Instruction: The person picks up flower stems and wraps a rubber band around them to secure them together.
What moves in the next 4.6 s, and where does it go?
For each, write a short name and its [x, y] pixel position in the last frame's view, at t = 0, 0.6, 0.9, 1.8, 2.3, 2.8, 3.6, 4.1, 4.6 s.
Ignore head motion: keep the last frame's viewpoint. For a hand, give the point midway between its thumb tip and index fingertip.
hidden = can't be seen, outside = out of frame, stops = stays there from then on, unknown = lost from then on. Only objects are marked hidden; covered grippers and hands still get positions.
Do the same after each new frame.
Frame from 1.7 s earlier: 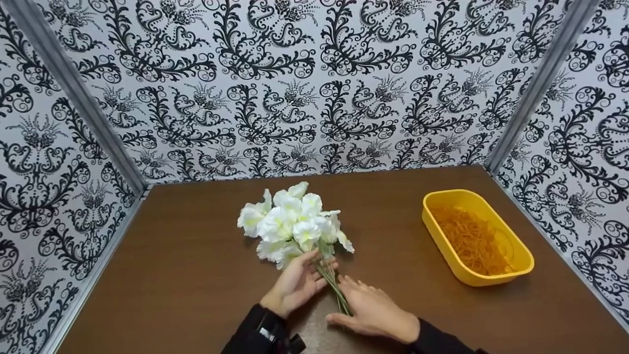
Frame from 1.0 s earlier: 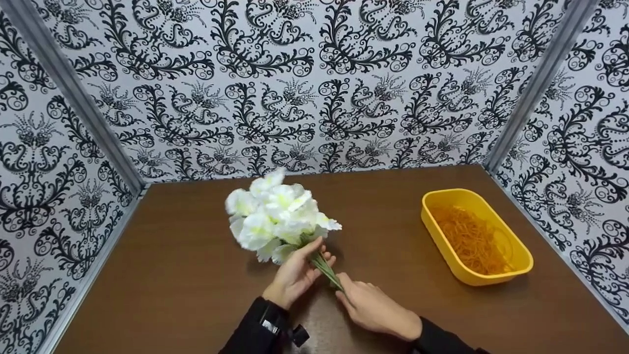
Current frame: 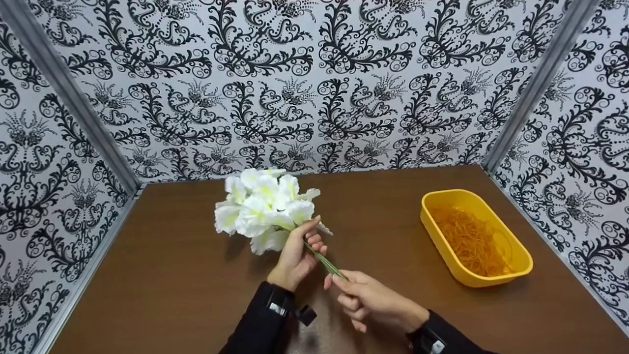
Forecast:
bunch of white flowers: [271, 217] [263, 214] [252, 214] [242, 210] stops
left hand: [314, 230] [301, 229] [290, 226] [281, 222] stops
right hand: [332, 287] [328, 296] [334, 305] [451, 225] [472, 232] [469, 235] [470, 229] [477, 212] [467, 212]

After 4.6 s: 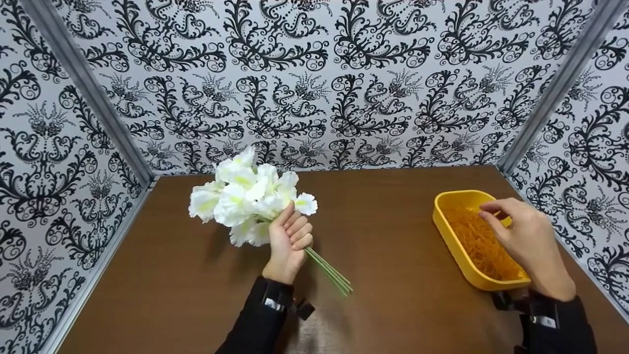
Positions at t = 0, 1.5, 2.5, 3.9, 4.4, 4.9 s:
bunch of white flowers: [252, 204] [263, 205] hidden [278, 203] [271, 201] [247, 206]
orange rubber band: [481, 215] [392, 249] [365, 262] [356, 248] [343, 253] [324, 273]
right hand: [483, 214] [394, 244] [369, 256] [370, 230] [349, 245] [336, 289]

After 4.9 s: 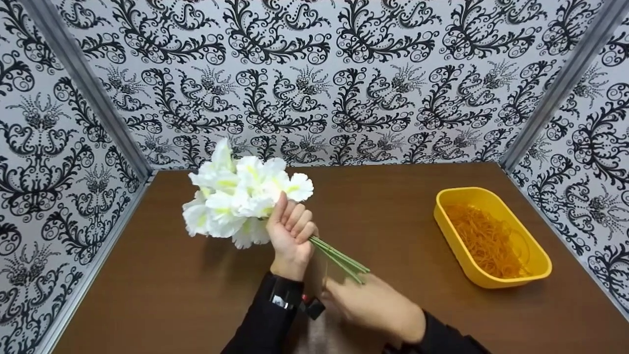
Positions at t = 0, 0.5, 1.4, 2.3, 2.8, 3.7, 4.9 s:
bunch of white flowers: [247, 203] [239, 203] [261, 194] [215, 204] [224, 198] [255, 190] [209, 202]
orange rubber band: [325, 270] [336, 276] [355, 248] [319, 259] [331, 255] [348, 257] [324, 259]
left hand: [286, 209] [283, 210] [304, 215] [267, 210] [277, 209] [299, 213] [268, 210]
right hand: [336, 287] [348, 308] [364, 226] [319, 294] [343, 272] [354, 234] [331, 285]

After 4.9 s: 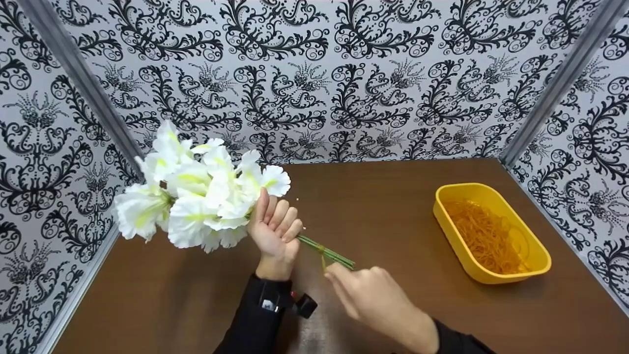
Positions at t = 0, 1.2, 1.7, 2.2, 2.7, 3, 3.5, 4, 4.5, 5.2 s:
bunch of white flowers: [207, 200] [209, 198] [214, 198] [220, 196] [243, 197] [244, 199] [239, 204] [237, 206] [239, 206] [250, 203]
orange rubber band: [322, 256] [333, 252] [333, 252] [334, 254] [342, 260] [340, 260] [337, 256] stops
left hand: [267, 207] [264, 206] [263, 206] [266, 205] [288, 211] [290, 212] [284, 211] [283, 211] [285, 212] [296, 212]
right hand: [329, 281] [366, 266] [365, 267] [362, 265] [348, 257] [346, 259] [346, 257] [336, 259] [335, 261] [340, 263]

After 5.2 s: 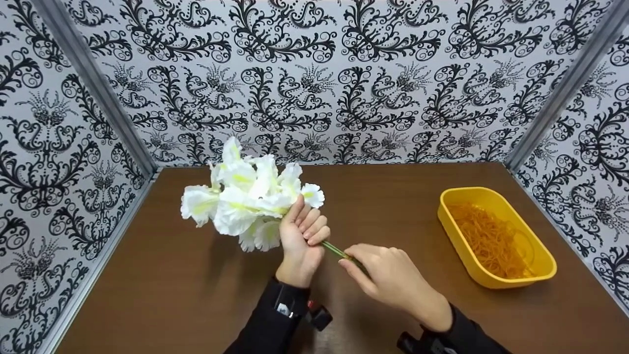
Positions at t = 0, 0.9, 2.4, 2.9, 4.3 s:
bunch of white flowers: [257, 203] [281, 174] [339, 173] [343, 183] [345, 205]
left hand: [301, 213] [322, 212] [349, 238] [349, 245] [347, 253]
right hand: [345, 264] [337, 281] [352, 273] [350, 279] [350, 289]

